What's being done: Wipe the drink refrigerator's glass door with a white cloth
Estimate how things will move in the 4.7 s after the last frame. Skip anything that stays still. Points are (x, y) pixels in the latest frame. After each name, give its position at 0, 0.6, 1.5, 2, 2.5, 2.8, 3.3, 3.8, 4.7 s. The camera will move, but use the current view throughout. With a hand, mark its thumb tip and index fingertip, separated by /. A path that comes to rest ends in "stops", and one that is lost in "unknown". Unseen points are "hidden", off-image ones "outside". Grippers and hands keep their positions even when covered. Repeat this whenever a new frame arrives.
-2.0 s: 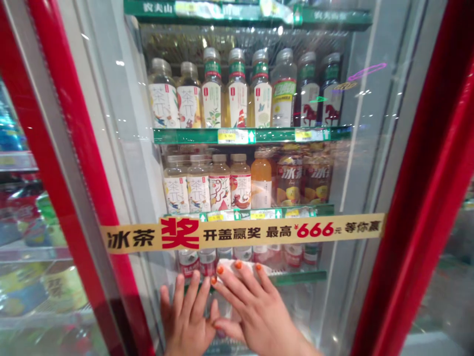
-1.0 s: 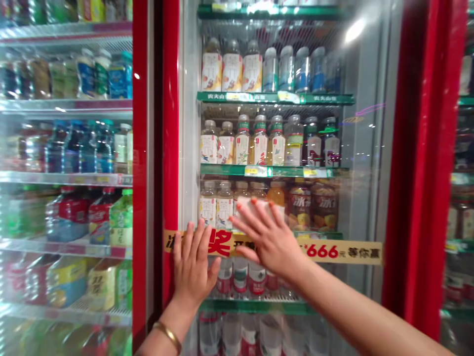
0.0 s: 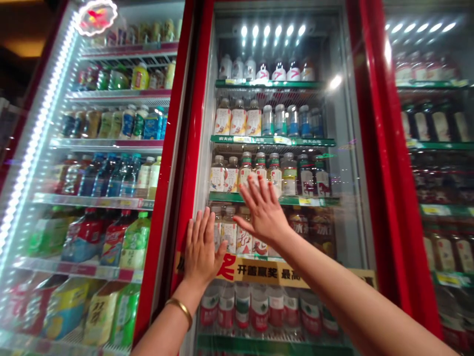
white cloth: (258, 191) (258, 230) (327, 207) (307, 275) (292, 295) (331, 246) (312, 256) (328, 255) (353, 261)
left hand: (225, 239)/(213, 213) (237, 236)/(231, 212) (252, 249)/(251, 218) (253, 250)/(252, 218) (252, 248)/(252, 218) (254, 263)/(267, 240) (274, 281)/(293, 261) (288, 281)/(310, 255) (278, 289)/(285, 260)
right hand: (231, 223)/(236, 188) (244, 270)/(236, 229) (295, 218)/(310, 192) (285, 304)/(287, 264) (268, 321)/(275, 281) (297, 258)/(317, 233) (288, 274)/(300, 242) (302, 272)/(306, 245) (325, 261)/(358, 250)

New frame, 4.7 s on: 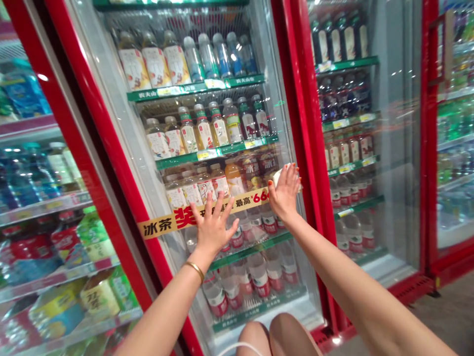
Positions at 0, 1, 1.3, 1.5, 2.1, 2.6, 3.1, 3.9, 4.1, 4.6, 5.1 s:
white cloth: (284, 178) (272, 215) (277, 218) (256, 232) (278, 243) (294, 231) (286, 222) (271, 229) (261, 239) (266, 217) (276, 214)
left hand: (237, 217)/(235, 194) (237, 221)/(234, 199) (237, 220)/(235, 200) (237, 220)/(234, 199) (238, 220)/(235, 200) (224, 237)/(221, 218) (214, 251)/(207, 235) stops
right hand: (267, 186)/(285, 169) (252, 230)/(267, 207) (260, 227)/(267, 209) (239, 249)/(243, 226) (261, 245)/(279, 232) (284, 233)/(302, 222) (268, 238)/(279, 219) (256, 239)/(277, 222) (246, 249)/(257, 226) (251, 232)/(260, 207) (263, 224)/(278, 204)

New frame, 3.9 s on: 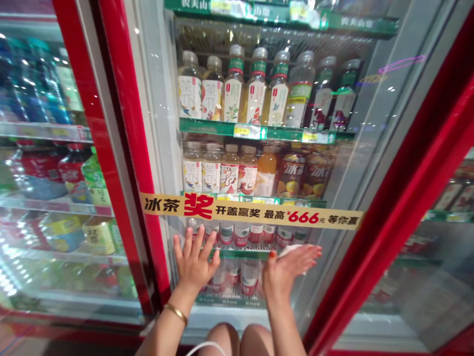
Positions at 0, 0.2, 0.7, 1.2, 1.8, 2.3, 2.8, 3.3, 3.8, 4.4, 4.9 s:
white cloth: (292, 252) (275, 259) (296, 241) (307, 241) (308, 237) (306, 217) (320, 254) (317, 274) (313, 283) (301, 279) (260, 295)
left hand: (215, 248)/(214, 234) (216, 247)/(215, 234) (216, 248)/(215, 235) (217, 249)/(214, 235) (216, 248)/(215, 235) (216, 248)/(214, 235) (215, 248)/(214, 235) (214, 249)/(213, 236) (215, 250)/(214, 236) (214, 250)/(213, 235) (219, 304)/(228, 279)
right hand: (269, 254)/(304, 249) (253, 260)/(277, 244) (267, 246)/(293, 226) (284, 243)/(317, 231) (283, 236)/(317, 226) (279, 228)/(310, 205) (297, 253)/(330, 247) (291, 272)/(321, 271) (292, 279)/(321, 279) (280, 280)/(304, 273) (270, 299)/(283, 273)

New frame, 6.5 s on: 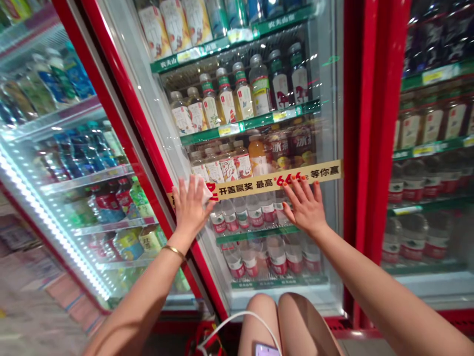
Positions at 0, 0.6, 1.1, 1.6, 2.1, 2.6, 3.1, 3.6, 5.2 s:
white cloth: (199, 192) (235, 198) (226, 223) (246, 228) (253, 229) (246, 197) (219, 174) (213, 113) (195, 117)
left hand: (222, 210)/(210, 186) (247, 215)/(238, 190) (237, 238)/(231, 211) (250, 242)/(249, 212) (266, 244)/(263, 214) (252, 212)/(254, 180) (227, 191)/(230, 160) (231, 144)/(222, 101) (207, 120)/(185, 94)
right hand: (283, 203)/(283, 184) (283, 203)/(284, 183) (283, 204)/(285, 184) (285, 204)/(285, 184) (284, 203)/(285, 185) (282, 203)/(285, 185) (289, 160)/(285, 135) (290, 159)/(287, 134) (314, 177)/(314, 151)

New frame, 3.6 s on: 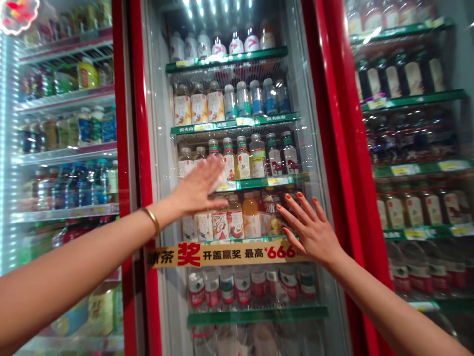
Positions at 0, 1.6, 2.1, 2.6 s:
white cloth: (213, 175) (196, 176) (322, 238) outside
left hand: (225, 205)/(223, 166) (207, 180)/(192, 157) (351, 260)/(346, 239) outside
right hand: (283, 227)/(279, 205) (308, 253)/(306, 226) (403, 321)/(381, 274) outside/(396, 348)

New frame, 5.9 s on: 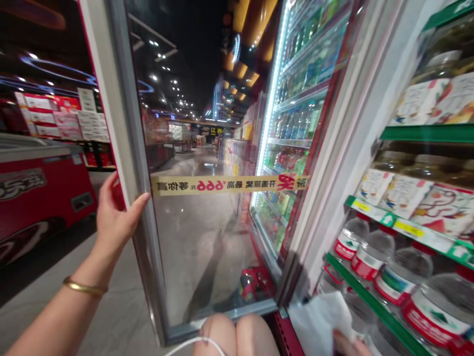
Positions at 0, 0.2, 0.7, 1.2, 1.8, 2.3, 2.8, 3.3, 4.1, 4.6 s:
white cloth: hidden (298, 252) (251, 225) (260, 198) (299, 185) (314, 152) (306, 132) (266, 140) (309, 94) (300, 143)
red-framed glass refrigerator door: (230, 138) (229, 139) (228, 139) (223, 138) (217, 130) (225, 125) (216, 122) (229, 128) (230, 128) (234, 132)
left hand: (150, 193)/(121, 174) (163, 210)/(157, 185) (169, 212)/(183, 189) (217, 213)/(226, 194) (205, 215)/(209, 195) (200, 199)/(200, 179) (200, 185)/(205, 163) (204, 187)/(201, 162) (203, 184)/(201, 161) (224, 173)/(221, 143)

